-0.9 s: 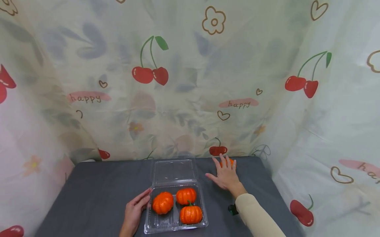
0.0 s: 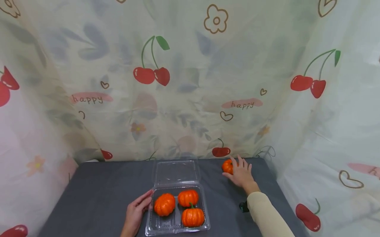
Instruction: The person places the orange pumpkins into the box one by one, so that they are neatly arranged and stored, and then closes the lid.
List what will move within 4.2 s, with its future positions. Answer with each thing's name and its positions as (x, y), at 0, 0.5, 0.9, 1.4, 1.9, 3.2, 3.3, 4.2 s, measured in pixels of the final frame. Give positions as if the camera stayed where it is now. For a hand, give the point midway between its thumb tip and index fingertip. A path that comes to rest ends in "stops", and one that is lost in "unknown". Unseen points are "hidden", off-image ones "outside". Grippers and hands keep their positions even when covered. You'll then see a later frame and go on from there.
small orange pumpkin: (228, 167) (227, 166) (227, 166) (227, 170) (225, 174) (217, 176) (215, 177) (205, 176)
right hand: (226, 163) (225, 163) (224, 165) (223, 169) (221, 175) (214, 171) (214, 171) (203, 171)

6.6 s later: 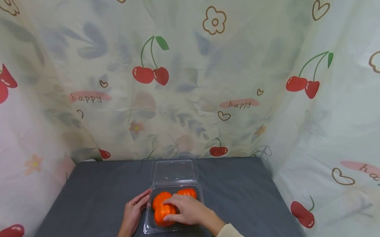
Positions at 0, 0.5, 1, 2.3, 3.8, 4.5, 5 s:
right hand: (164, 208) (163, 209) (164, 211) (185, 182) (197, 177) (197, 175) (196, 172)

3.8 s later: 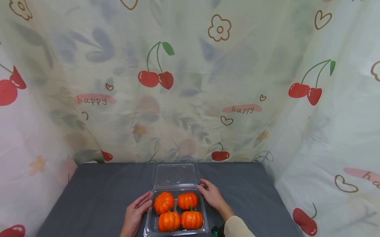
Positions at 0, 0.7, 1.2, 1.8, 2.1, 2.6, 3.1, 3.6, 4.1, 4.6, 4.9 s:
right hand: (198, 180) (199, 179) (198, 175) (200, 174) (201, 175) (201, 178) (203, 183) (203, 187) (202, 191) stops

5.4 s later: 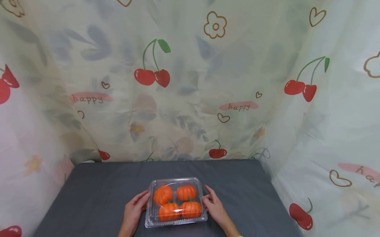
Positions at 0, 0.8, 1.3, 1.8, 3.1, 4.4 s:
clear plastic box with hinged lid: (176, 202) (180, 194) (179, 190) (181, 187) (182, 183) (181, 184)
left hand: (151, 189) (155, 186) (156, 180) (156, 183) (162, 199) (160, 199)
right hand: (202, 189) (208, 197) stops

